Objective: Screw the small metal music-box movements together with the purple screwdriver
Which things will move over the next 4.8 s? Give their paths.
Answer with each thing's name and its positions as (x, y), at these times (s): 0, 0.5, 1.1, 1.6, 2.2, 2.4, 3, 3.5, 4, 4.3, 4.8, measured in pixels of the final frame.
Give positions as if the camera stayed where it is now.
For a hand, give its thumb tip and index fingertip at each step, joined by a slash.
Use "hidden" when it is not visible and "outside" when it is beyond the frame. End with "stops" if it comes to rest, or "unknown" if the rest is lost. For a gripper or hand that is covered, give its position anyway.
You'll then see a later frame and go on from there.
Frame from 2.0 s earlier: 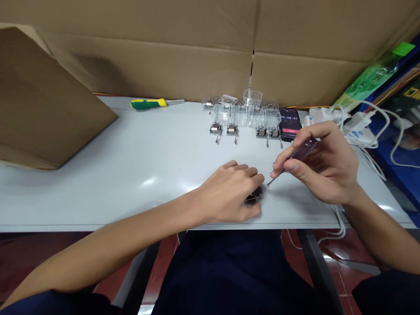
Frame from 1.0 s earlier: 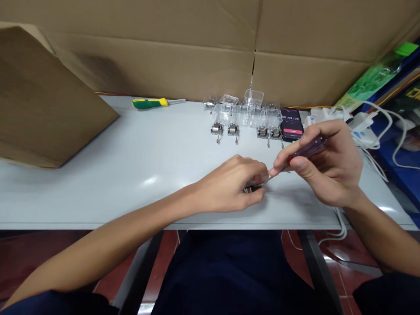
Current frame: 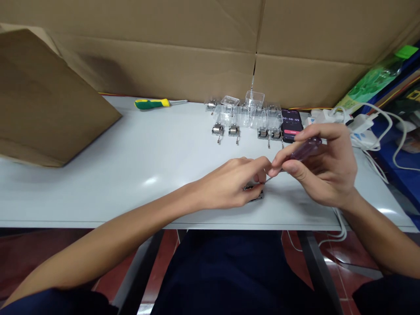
purple screwdriver: (299, 155) (291, 153) (279, 162) (278, 163) (273, 171) (272, 170) (274, 173) (274, 172) (274, 172) (278, 171) (279, 172)
metal music-box movement: (253, 192) (254, 195) (253, 196) (253, 196) (255, 193) (254, 193) (258, 195) (259, 197) stops
left hand: (258, 186)/(266, 182) (259, 187)/(269, 179) (257, 187)/(265, 182) (256, 187)/(267, 181) (250, 189)/(261, 190) (246, 194)/(261, 196) (250, 199)/(262, 198) (251, 201)/(266, 197) (252, 203)/(265, 197) (252, 203)/(265, 196) (255, 207)/(267, 196)
right hand: (284, 172)/(303, 142) (281, 174)/(289, 133) (273, 178)/(275, 151) (273, 178)/(273, 154) (279, 183)/(266, 155) (275, 181)/(265, 156) (273, 180)/(269, 160) (282, 179)/(265, 160) (276, 180)/(270, 158) (273, 179)/(266, 151) (272, 179)/(271, 154)

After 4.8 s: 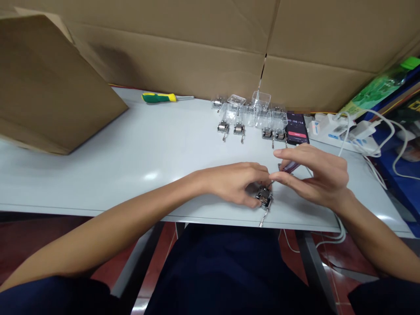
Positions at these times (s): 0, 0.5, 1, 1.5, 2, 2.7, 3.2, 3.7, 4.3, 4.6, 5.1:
purple screwdriver: (285, 170) (279, 166) (286, 172) (283, 168) (282, 167) (282, 167) (279, 168) (281, 173) (299, 147) stops
left hand: (257, 204)/(269, 195) (257, 204)/(266, 196) (257, 205)/(259, 194) (258, 205)/(260, 194) stops
right hand: (277, 177)/(280, 151) (280, 176)/(276, 147) (275, 183)/(276, 161) (276, 179)/(275, 150) (279, 174)/(277, 150) (275, 177)/(276, 151) (277, 178)/(272, 153) (283, 179)/(275, 168) (298, 147)/(291, 139) stops

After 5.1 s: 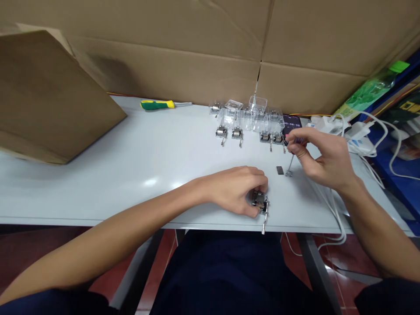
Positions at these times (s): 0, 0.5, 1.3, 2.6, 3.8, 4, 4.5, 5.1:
purple screwdriver: (293, 151) (295, 160) (301, 168) (293, 164) (284, 174) (279, 173) (283, 176) (278, 175)
metal music-box movement: (260, 201) (260, 204) (260, 202) (260, 203) (260, 202) (264, 204) (268, 203) (270, 204)
tiny metal screw: (288, 172) (276, 178) (272, 178) hidden hidden hidden hidden hidden
left hand: (257, 211)/(263, 198) (261, 200)/(268, 187) (269, 181)/(275, 185) (266, 192)/(272, 198) (256, 192)/(268, 202) (258, 195)/(264, 202) (258, 197)/(260, 199) (261, 205)/(259, 200)
right hand: (295, 148)/(287, 143) (292, 163)/(291, 158) (305, 167)/(316, 162) (283, 173)/(299, 147) (272, 185)/(278, 163) (278, 182)/(277, 157) (275, 182)/(276, 162) (278, 186)/(270, 160)

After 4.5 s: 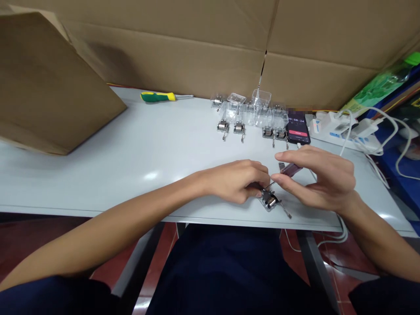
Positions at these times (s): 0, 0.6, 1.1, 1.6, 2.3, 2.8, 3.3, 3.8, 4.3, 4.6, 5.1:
purple screwdriver: (286, 172) (281, 171) (280, 178) (282, 172) (283, 175) (278, 172) (278, 169) (283, 171) (282, 170) stops
left hand: (259, 193)/(261, 196) (261, 201)/(260, 196) (264, 201)/(262, 197) (265, 201)/(263, 198) (267, 200)/(261, 196) stops
right hand: (277, 178)/(280, 157) (279, 183)/(273, 155) (280, 192)/(269, 167) (280, 183)/(272, 157) (275, 188)/(275, 159) (275, 180)/(279, 156) (276, 181)/(278, 152) (279, 181)/(274, 156) (277, 180)/(275, 153) (277, 181)/(274, 149) (277, 178)/(275, 155)

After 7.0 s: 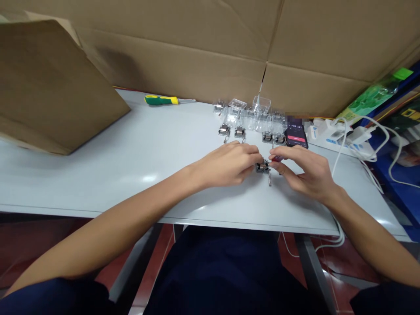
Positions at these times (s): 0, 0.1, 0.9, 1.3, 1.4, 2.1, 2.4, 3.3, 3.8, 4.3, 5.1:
purple screwdriver: (277, 158) (276, 157) (276, 151) (277, 152) (277, 152) (263, 132) (261, 124) (261, 114) (285, 115) (279, 134) (291, 146)
metal music-box movement: (263, 167) (263, 163) (263, 154) (263, 154) (263, 154) (260, 154) (257, 146) (253, 136) stops
metal music-box movement: (267, 136) (267, 136) (267, 136) (267, 136) (267, 136) (267, 136) (267, 136) (267, 136) (267, 136) (265, 152) (261, 177)
left hand: (251, 167)/(256, 169) (251, 166)/(255, 168) (253, 169)/(253, 170) (252, 167)/(253, 167) (252, 168)/(253, 168) (250, 168)/(252, 169) (249, 168)/(251, 170) (250, 168)/(250, 171) (249, 168)/(247, 172) (252, 168)/(251, 168) (253, 182)/(262, 176)
right hand: (276, 166)/(271, 156) (277, 164)/(271, 154) (281, 155)/(276, 148) (284, 155)/(279, 148) (283, 155)/(278, 149) (268, 141)/(257, 133) (263, 134)/(256, 125) (264, 122)/(258, 113) (283, 124)/(281, 115) (282, 144)/(275, 136) (289, 148)/(284, 138)

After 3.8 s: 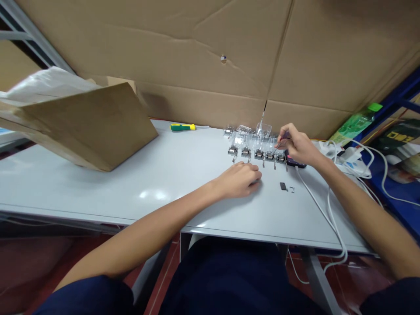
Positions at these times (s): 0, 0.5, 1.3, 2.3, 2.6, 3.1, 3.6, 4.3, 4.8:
purple screwdriver: (283, 138) (280, 154) (290, 163) hidden hidden hidden hidden (291, 180) (293, 178)
metal music-box movement: (269, 156) (269, 168) (266, 190) stops
small dark metal comb plate: (283, 186) (283, 186) (283, 186) hidden hidden (282, 184) (283, 184) (274, 184) (276, 176)
left hand: (255, 183)/(254, 186) (258, 183)/(257, 183) (260, 195)/(267, 190) (258, 195)/(268, 191) (258, 195)/(268, 192) (259, 194)/(267, 192) (259, 194)/(268, 192) (268, 192)/(274, 186) (277, 181)/(274, 177)
right hand: (282, 145)/(281, 138) (283, 162)/(277, 156) (289, 165)/(284, 157) (282, 183)/(290, 186) (284, 184)/(290, 187) (285, 187)/(287, 186) (285, 187)/(287, 186) (277, 187)/(280, 188) (275, 178)/(278, 180)

